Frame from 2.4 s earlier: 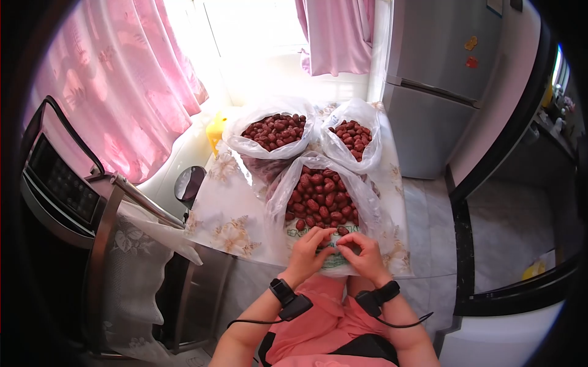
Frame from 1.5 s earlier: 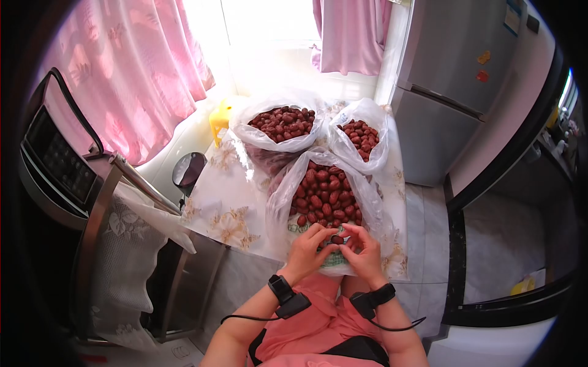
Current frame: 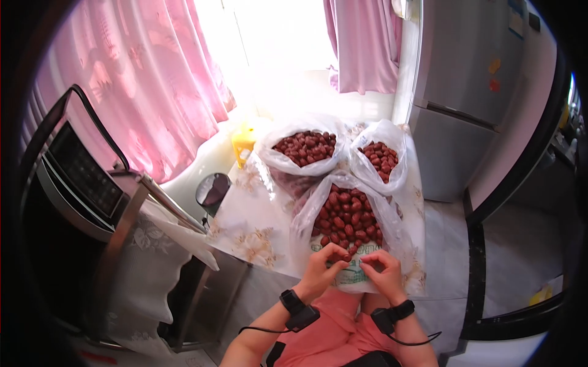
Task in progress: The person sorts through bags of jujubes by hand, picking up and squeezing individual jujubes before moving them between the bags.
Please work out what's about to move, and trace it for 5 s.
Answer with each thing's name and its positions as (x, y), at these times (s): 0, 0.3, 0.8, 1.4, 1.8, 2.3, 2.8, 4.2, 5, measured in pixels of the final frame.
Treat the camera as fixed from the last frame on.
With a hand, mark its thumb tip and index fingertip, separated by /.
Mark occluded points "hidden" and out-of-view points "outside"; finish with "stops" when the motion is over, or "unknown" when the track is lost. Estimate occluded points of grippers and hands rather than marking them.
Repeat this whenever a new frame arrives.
dark red jujube: (345, 258) (306, 213) hidden hidden hidden hidden hidden hidden hidden
left hand: (345, 263)/(344, 256) (307, 220)/(304, 209) (320, 194)/(319, 184) (353, 256)/(355, 245) (352, 257)/(354, 249) (352, 258)/(353, 250) (349, 255)/(351, 249) (351, 262)/(353, 252) (348, 260)/(352, 249)

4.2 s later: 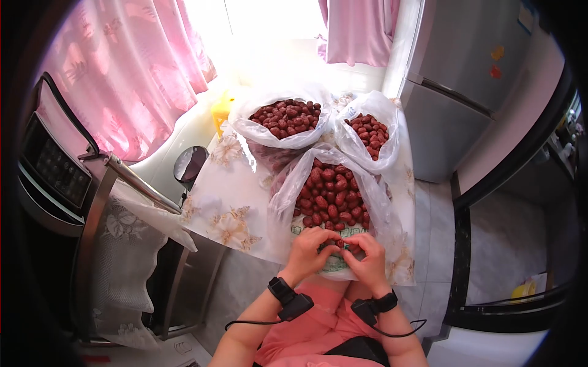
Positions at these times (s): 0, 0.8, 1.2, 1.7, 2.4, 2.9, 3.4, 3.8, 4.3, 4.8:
dark red jujube: (338, 244) (334, 242) (334, 243) (333, 244) (335, 246) (336, 247) (322, 238) (292, 161) hidden hidden
left hand: (334, 248)/(337, 237) (331, 246)/(336, 234) (334, 247)/(334, 238) (336, 251)/(333, 240) (336, 251)/(335, 242) (331, 248)/(337, 241) (321, 239)/(321, 232) (287, 169)/(287, 153) (314, 230)/(317, 220) (333, 242)/(332, 228)

